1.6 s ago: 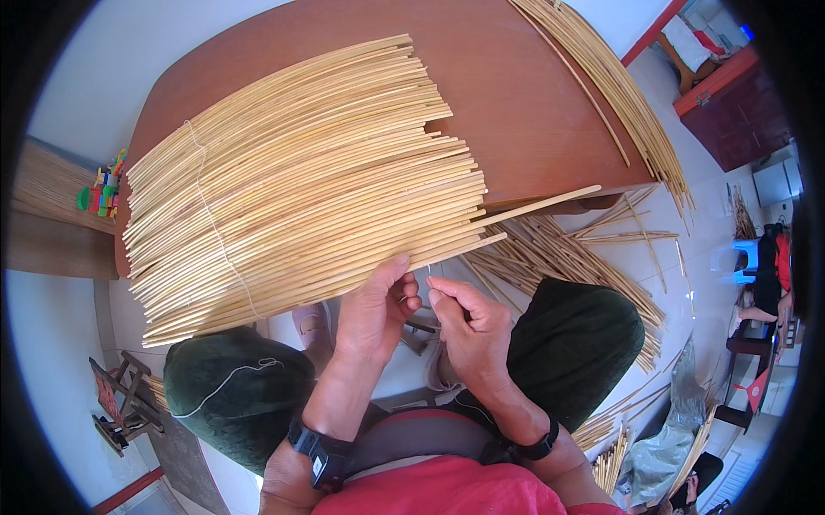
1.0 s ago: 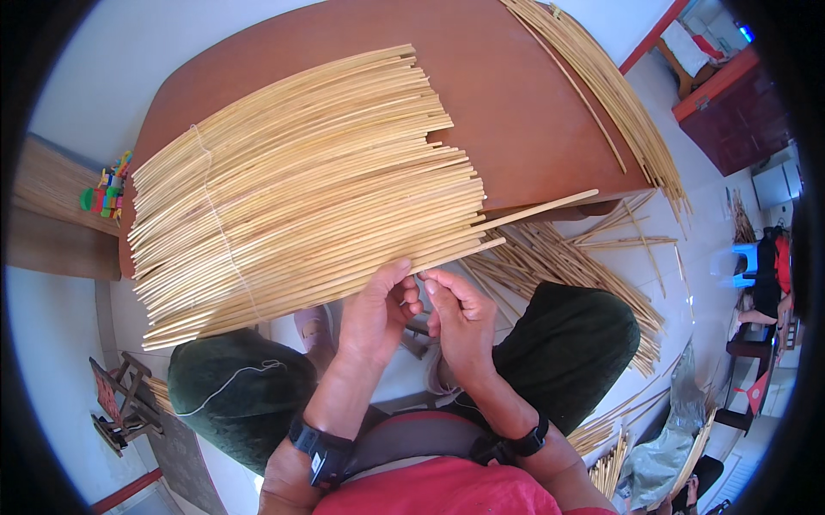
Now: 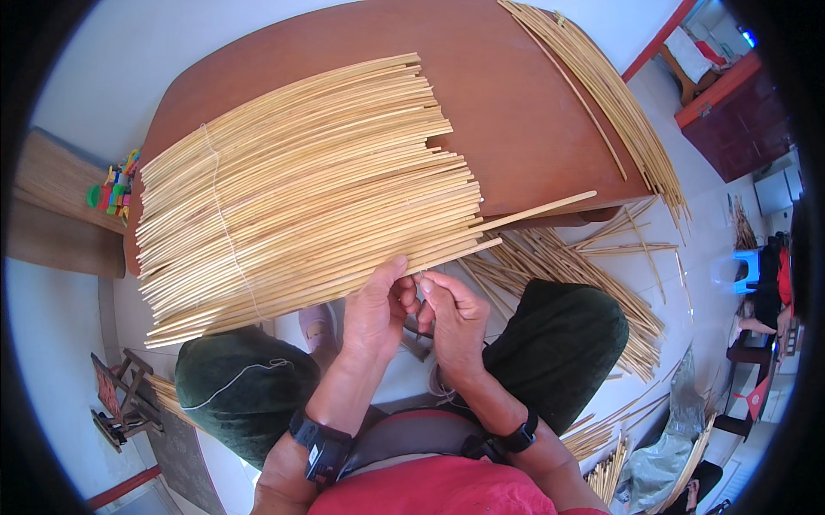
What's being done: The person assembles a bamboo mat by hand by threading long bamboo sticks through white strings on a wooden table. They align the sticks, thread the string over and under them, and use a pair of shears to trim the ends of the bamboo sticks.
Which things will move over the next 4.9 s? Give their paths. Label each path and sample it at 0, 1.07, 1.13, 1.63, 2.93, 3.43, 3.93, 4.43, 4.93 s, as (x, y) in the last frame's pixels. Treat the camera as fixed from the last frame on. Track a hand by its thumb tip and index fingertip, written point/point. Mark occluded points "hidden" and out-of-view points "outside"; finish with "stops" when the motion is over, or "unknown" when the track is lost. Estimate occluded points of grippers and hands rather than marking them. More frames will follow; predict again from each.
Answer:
white string with needle: (419, 279) (416, 288) (414, 290) (420, 299) (420, 299) (420, 299) (420, 298) (420, 297) (418, 283)
left hand: (399, 259)/(401, 263) (400, 263)/(393, 260) (396, 260)/(389, 257) (400, 267)/(400, 261) (401, 267)/(397, 260) (401, 268)/(397, 261) (401, 272)/(403, 273) (403, 275)/(405, 281) (402, 270)/(401, 268)
right hand: (426, 282)/(416, 275) (424, 290)/(414, 291) (425, 296)/(416, 299) (431, 306)/(421, 301) (429, 316)/(421, 309) (428, 314)/(421, 308) (428, 307)/(419, 299) (426, 302)/(418, 296) (429, 274)/(426, 287)

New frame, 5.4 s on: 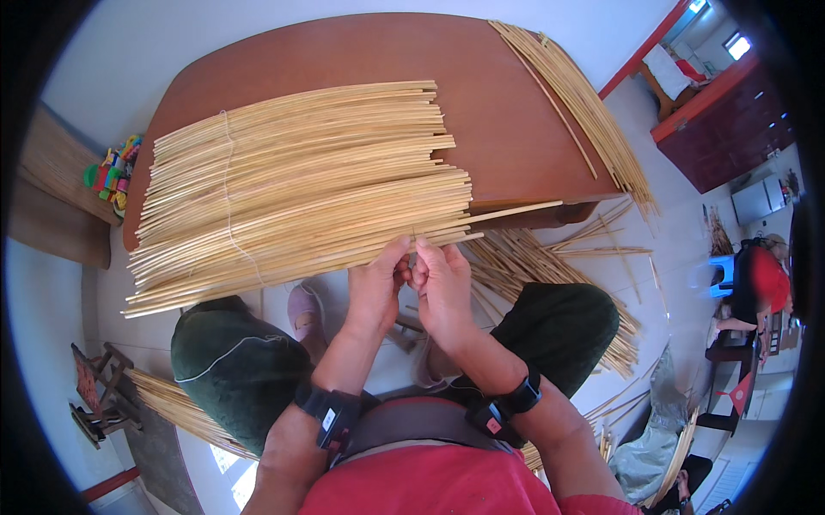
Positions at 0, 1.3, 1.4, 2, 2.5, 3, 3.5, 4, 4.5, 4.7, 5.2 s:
white string with needle: (414, 245) (403, 230) (411, 209) (431, 202) (432, 180) (434, 182) (409, 233) (410, 252) (405, 259) (415, 253) (423, 239)
left hand: (404, 241)/(399, 239) (398, 241)/(390, 231) (404, 252)/(395, 241) (402, 250)/(402, 246) (396, 247)/(397, 243) (395, 248)/(397, 243) (410, 250)/(413, 248) (412, 245)/(417, 241) (424, 252)/(422, 247) (435, 270)/(435, 257) (399, 252)/(410, 245)
right hand: (425, 243)/(423, 241) (407, 210)/(416, 207) (415, 156)/(421, 157) (444, 126)/(443, 117) (431, 236)/(435, 228) (431, 239)/(438, 235) (399, 208)/(405, 223) (393, 240)/(403, 248) (380, 237)/(384, 246) (390, 231)/(395, 239) (434, 228)/(438, 233)

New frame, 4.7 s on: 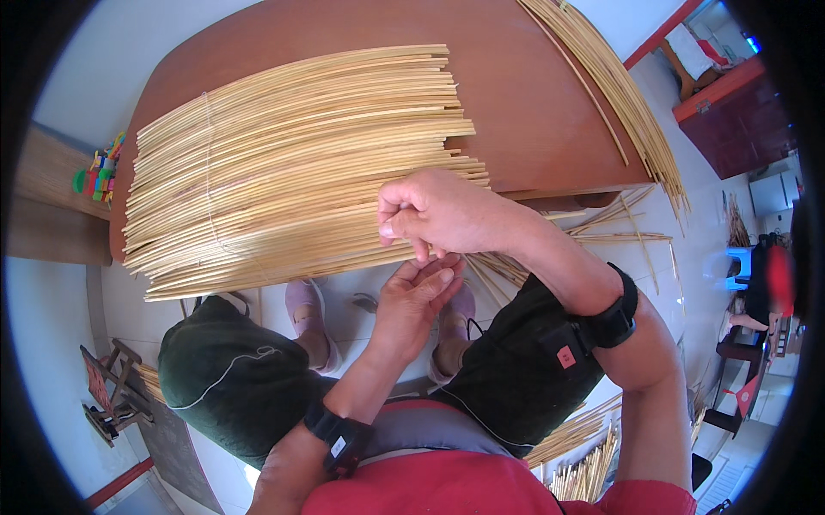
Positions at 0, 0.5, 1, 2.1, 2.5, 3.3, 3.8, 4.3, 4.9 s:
bamboo stick mat: (304, 167) (305, 168) (309, 168) (321, 168) stops
white string with needle: (419, 255) (428, 240) (441, 267) (433, 266) (433, 282) (446, 297) (435, 276) (436, 280) (434, 273)
left hand: (445, 269)/(445, 252) (403, 247)/(416, 237) (407, 252)/(415, 239) (441, 277)/(445, 263) (442, 264)/(445, 258) (404, 261)/(422, 248) (405, 248)/(408, 238) stops
right hand: (389, 230)/(396, 237) (442, 227)/(448, 232) (476, 294)/(484, 291) (438, 317)/(442, 308) (439, 352)/(434, 341) (510, 325)/(504, 313) (465, 281)/(467, 283) (449, 287)/(449, 285) (445, 290)/(445, 284)

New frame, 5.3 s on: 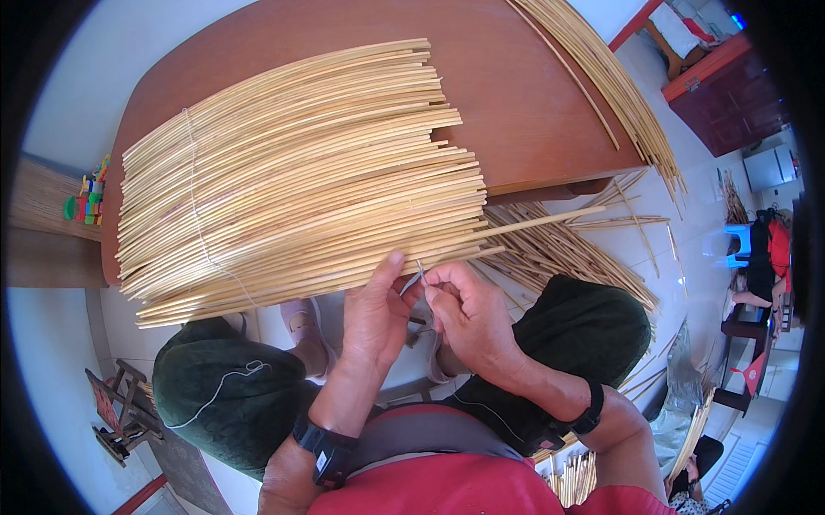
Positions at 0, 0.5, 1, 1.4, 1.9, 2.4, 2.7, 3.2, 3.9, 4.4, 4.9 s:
bamboo stick mat: (303, 180) (304, 184) (303, 182) (300, 183) (297, 189) (289, 190) (284, 193) (274, 194) (270, 196) (250, 194) (248, 190)
white string with needle: (420, 274) (420, 271) (420, 268) (418, 266) (416, 263) (411, 257) (407, 247) (405, 255) (405, 250) (405, 235) hidden
left hand: (396, 255)/(392, 236) (398, 256)/(388, 237) (398, 250)/(387, 229) (391, 246)/(384, 227) (393, 241)/(391, 228) (384, 235)/(388, 227) (386, 239)/(382, 229) (385, 242)/(369, 222) (389, 244)/(371, 219) (400, 237)/(391, 220) (402, 233)/(395, 216)
right hand: (430, 291)/(430, 287) (428, 284)/(425, 281) (428, 278)/(422, 276) (423, 278)/(420, 277) (423, 267)/(420, 268) (416, 262)/(413, 267) (418, 250)/(412, 257) (441, 269)/(440, 266) (403, 224)/(415, 230) (410, 222)/(426, 220) (409, 226)/(425, 206)

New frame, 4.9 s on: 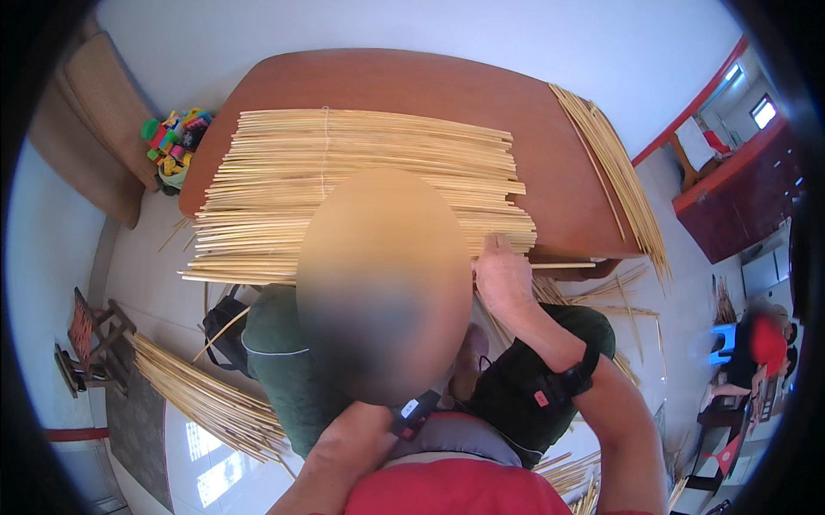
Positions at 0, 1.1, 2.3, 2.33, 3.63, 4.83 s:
bamboo stick mat: (361, 196) (388, 203) stops
white string with needle: hidden (499, 228) (526, 230) (524, 229) (500, 255) (498, 256)
left hand: (473, 264)/(467, 253) (465, 266)/(453, 251) (462, 273)/(454, 260) (461, 273)/(453, 260) (459, 274)/(447, 263) (460, 274)/(446, 260)
right hand: (477, 262)/(491, 250) (549, 146)/(545, 148) (576, 179)/(577, 170) (573, 192)/(573, 182) (500, 288)/(501, 284) (495, 286)/(499, 285)

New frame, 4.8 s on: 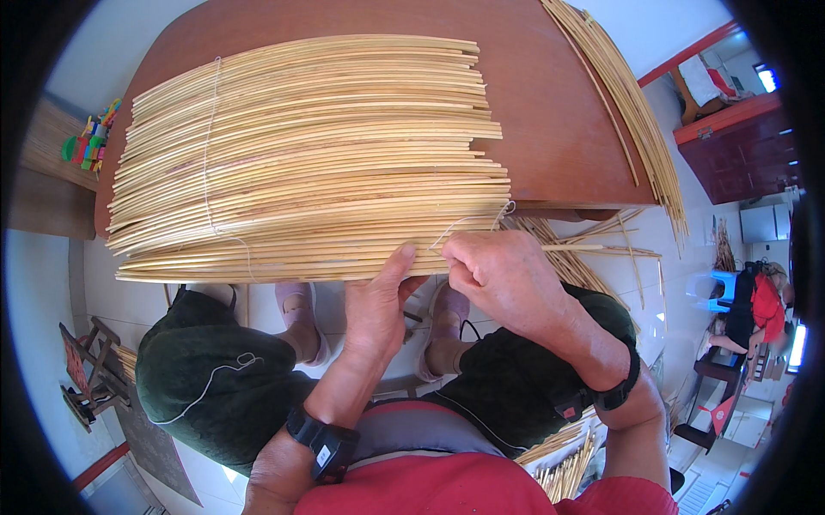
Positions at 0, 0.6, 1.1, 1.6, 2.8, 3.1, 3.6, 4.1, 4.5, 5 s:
bamboo stick mat: (311, 160) (310, 161) (309, 161) (308, 164) (308, 165) (310, 161) (318, 163) (336, 151) (323, 148) (334, 147)
white string with needle: (463, 220) (462, 221) (460, 221) (466, 221) (452, 240) (441, 227) (445, 230) (413, 245) hidden hidden
left hand: (411, 248)/(394, 225) (409, 248)/(392, 225) (407, 248)/(393, 229) (409, 252)/(389, 228) (397, 250)/(388, 243) (397, 253)/(383, 238) (399, 254)/(390, 233) (425, 277)/(416, 277) (450, 235)/(442, 216) (448, 233)/(445, 219)
right hand: (460, 266)/(466, 263) (450, 271)/(466, 266) (449, 271)/(465, 266) (436, 267)/(449, 264) (411, 260)/(419, 233) (411, 267)/(414, 245) (463, 234)/(453, 226) (430, 230)/(429, 238) (420, 236)/(421, 228) (417, 255)/(414, 244)

